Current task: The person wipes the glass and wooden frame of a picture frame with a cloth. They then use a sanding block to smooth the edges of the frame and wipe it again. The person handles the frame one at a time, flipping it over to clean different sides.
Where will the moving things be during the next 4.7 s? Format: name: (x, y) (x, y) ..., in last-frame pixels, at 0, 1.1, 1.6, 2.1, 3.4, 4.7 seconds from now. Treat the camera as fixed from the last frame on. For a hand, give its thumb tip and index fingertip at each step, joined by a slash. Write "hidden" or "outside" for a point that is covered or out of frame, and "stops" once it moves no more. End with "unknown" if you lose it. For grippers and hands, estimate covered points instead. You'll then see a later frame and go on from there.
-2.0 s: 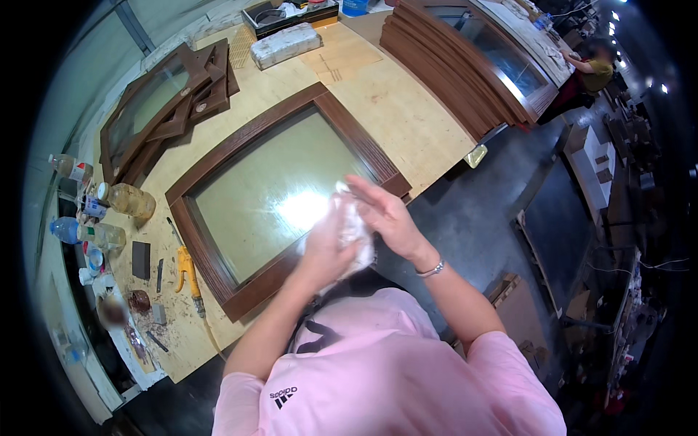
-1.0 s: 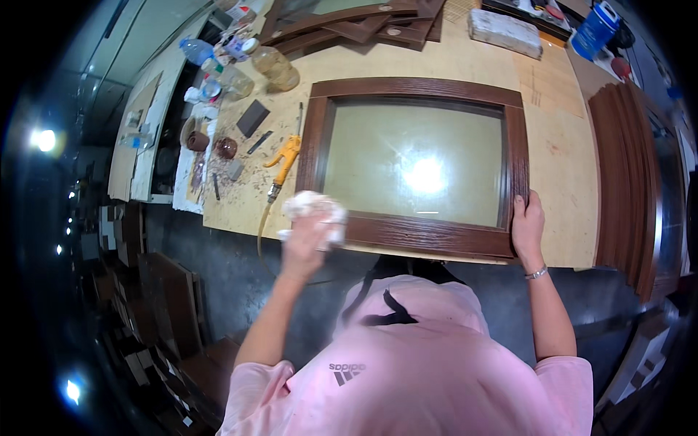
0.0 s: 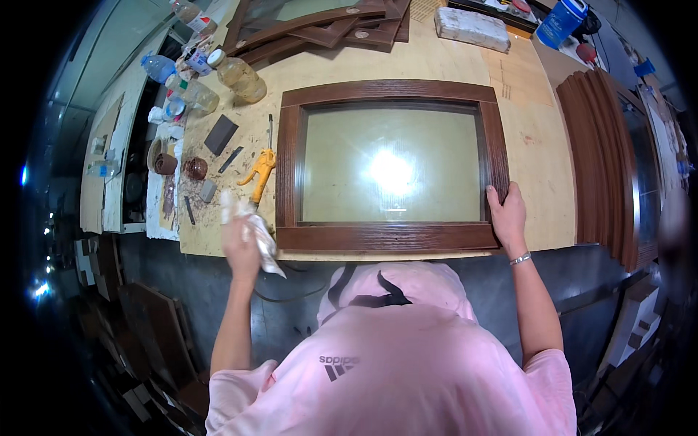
stained white cloth: (256, 234) (441, 192) (461, 190) (463, 189) (461, 184) (462, 183)
small gray sanding block: (207, 191) (214, 188) (284, 214) (306, 227) (300, 262) (323, 262)
left hand: (259, 228)/(257, 214) (228, 188)/(218, 180) (290, 217)/(280, 212) (329, 225)/(316, 224) (321, 256)/(311, 253) (339, 258)/(326, 252)
right hand: (490, 189)/(505, 191) (460, 190)/(456, 179) (463, 189)/(470, 184) stops

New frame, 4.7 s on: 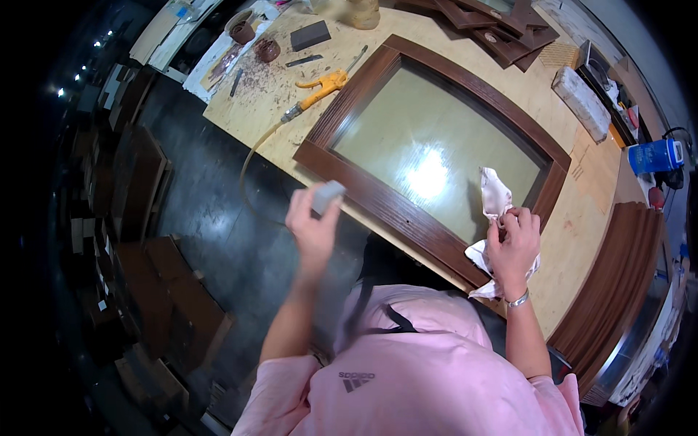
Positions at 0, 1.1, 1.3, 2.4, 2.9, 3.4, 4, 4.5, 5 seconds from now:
stained white cloth: (496, 216) (448, 253) (512, 321) (503, 306) (501, 307) (502, 308) (485, 256) (443, 203) (511, 306)
small gray sanding block: (327, 196) (358, 118) (358, 124) (450, 276) (477, 295) (361, 212) (295, 119) (268, 81) (268, 81)
left hand: (344, 204)/(336, 190) (362, 126)/(363, 111) (363, 129)/(364, 114) (438, 275)/(450, 260) (449, 287)/(464, 273) (358, 214)/(350, 197) (283, 94)/(278, 73) (383, 106)/(394, 84) (380, 103)/(392, 81)
right hand: (497, 225)/(504, 225) (457, 276)/(467, 259) (507, 320)/(518, 311) (511, 247)/(512, 266) (508, 246)/(514, 266) (510, 248)/(516, 266) (516, 233)/(512, 244) (410, 247)/(419, 223) (489, 281)/(498, 267)

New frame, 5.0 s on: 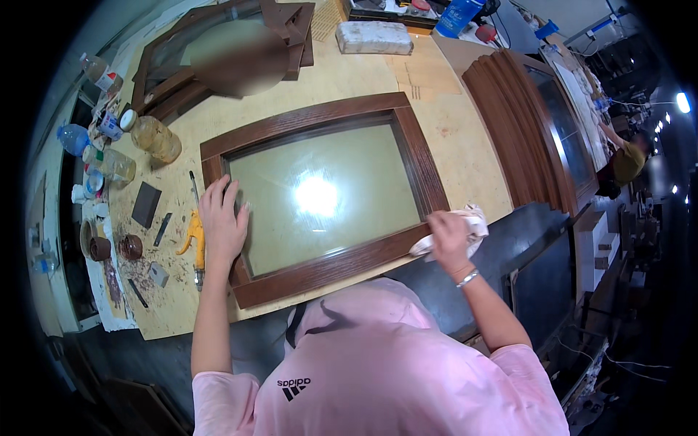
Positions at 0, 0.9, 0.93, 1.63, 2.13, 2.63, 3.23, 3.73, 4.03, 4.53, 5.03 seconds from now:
stained white cloth: (467, 229) (375, 122) (392, 131) (328, 136) (249, 149) (406, 239) (320, 200) (284, 213) stops
left hand: (244, 207)/(236, 183) (387, 144)/(379, 120) (401, 152)/(396, 129) (336, 146)/(336, 133) (229, 156)/(224, 154) (396, 246)/(401, 235) (289, 215)/(279, 194) (264, 243)/(247, 220) stops
right hand: (436, 231)/(432, 218) (412, 190)/(430, 174) (413, 190)/(430, 175) (413, 186)/(430, 171) (415, 182)/(433, 168) (419, 178)/(436, 166) (421, 173)/(430, 168) (418, 95)/(416, 93) (413, 99)/(412, 95) (411, 94)/(411, 92) (408, 94)/(410, 94)

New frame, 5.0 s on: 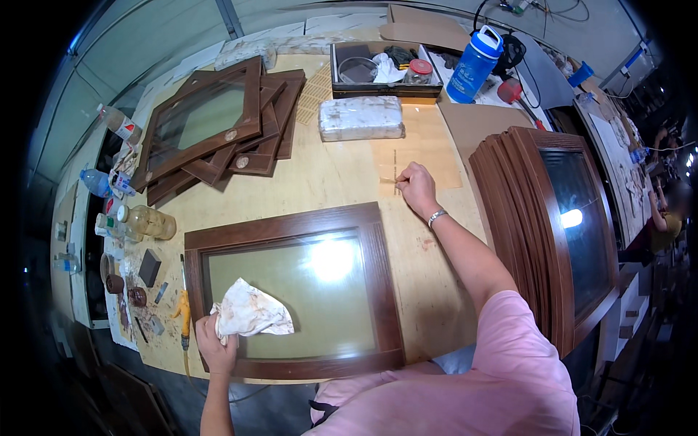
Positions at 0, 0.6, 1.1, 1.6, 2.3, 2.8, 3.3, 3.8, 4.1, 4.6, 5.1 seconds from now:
stained white cloth: (251, 311) (252, 312) (253, 311) (251, 313) (257, 303) (260, 296) (246, 311) stops
right hand: (400, 183)/(402, 183) (398, 177)/(401, 180) (397, 182)/(406, 180) (401, 185)/(404, 182) (391, 189)/(394, 180) (393, 183)/(393, 185) (400, 184)/(398, 183) (403, 185)/(406, 188) (396, 157)/(398, 150) stops

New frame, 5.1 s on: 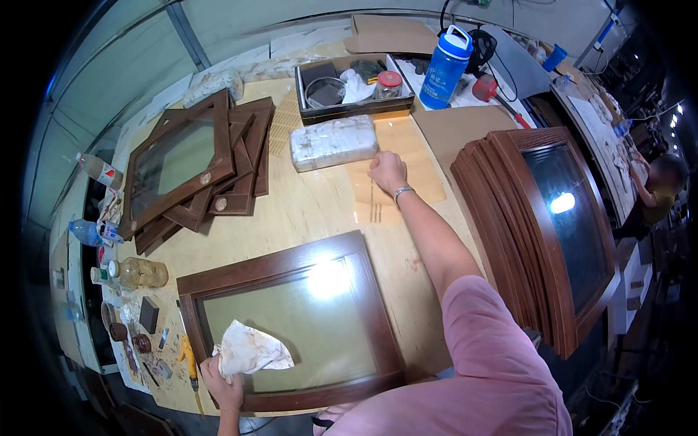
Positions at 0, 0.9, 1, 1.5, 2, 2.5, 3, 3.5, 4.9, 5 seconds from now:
orange sticker sheet: (378, 193) (378, 193) (378, 193) (378, 193) (378, 193) (378, 193) (378, 193) (384, 193) (379, 178) (376, 179)
left hand: (236, 372)/(217, 355) (236, 370)/(218, 354) (236, 369)/(218, 353) (236, 368)/(218, 353) (235, 369)/(217, 353) (236, 368)/(218, 353) (263, 305)/(259, 285) (355, 208)/(349, 189) (362, 197)/(359, 191) (360, 198)/(357, 193)
right hand: (372, 174)/(375, 170) (396, 199)/(398, 197) (389, 209)/(391, 203) (389, 224)/(388, 218) (389, 219)/(391, 221) (398, 205)/(400, 202) (391, 209)/(399, 204) (390, 204)/(400, 194) (366, 199)/(371, 190) (366, 199)/(371, 190)

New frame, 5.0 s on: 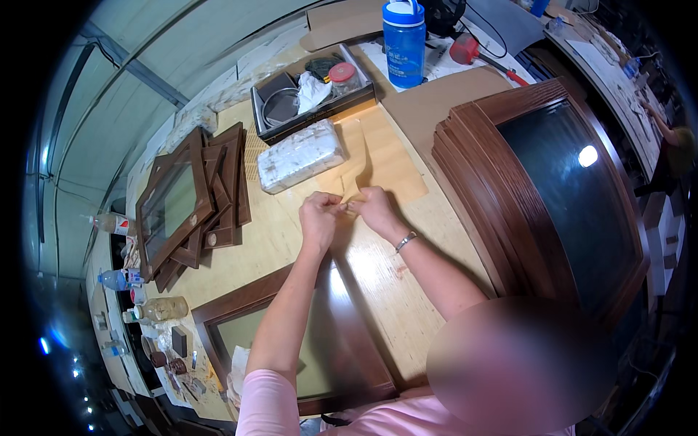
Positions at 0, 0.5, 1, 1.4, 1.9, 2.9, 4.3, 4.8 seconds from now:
stained white cloth: (237, 373) (237, 373) (237, 373) (237, 373) (233, 398) (285, 378) (301, 367) (301, 367)
orange sticker sheet: (352, 182) (356, 180) (360, 187) (355, 199) stops
thin small sticker strip: hidden (343, 204) (348, 207) (326, 239) (209, 347) (206, 336) (223, 325) (221, 326)
left hand: (340, 205)/(336, 201) (341, 204)/(337, 204) (346, 208)/(341, 206) (321, 250)/(316, 248) (217, 354)/(205, 350) (207, 352)/(208, 339) (230, 342)/(227, 326) (230, 344)/(226, 327)
right hand: (349, 204)/(356, 192) (347, 195)/(365, 209) (358, 191)/(366, 209) (375, 192)/(369, 206) (263, 380)/(254, 364) (311, 379)/(313, 371) (241, 328)/(225, 318) (240, 328)/(223, 320)

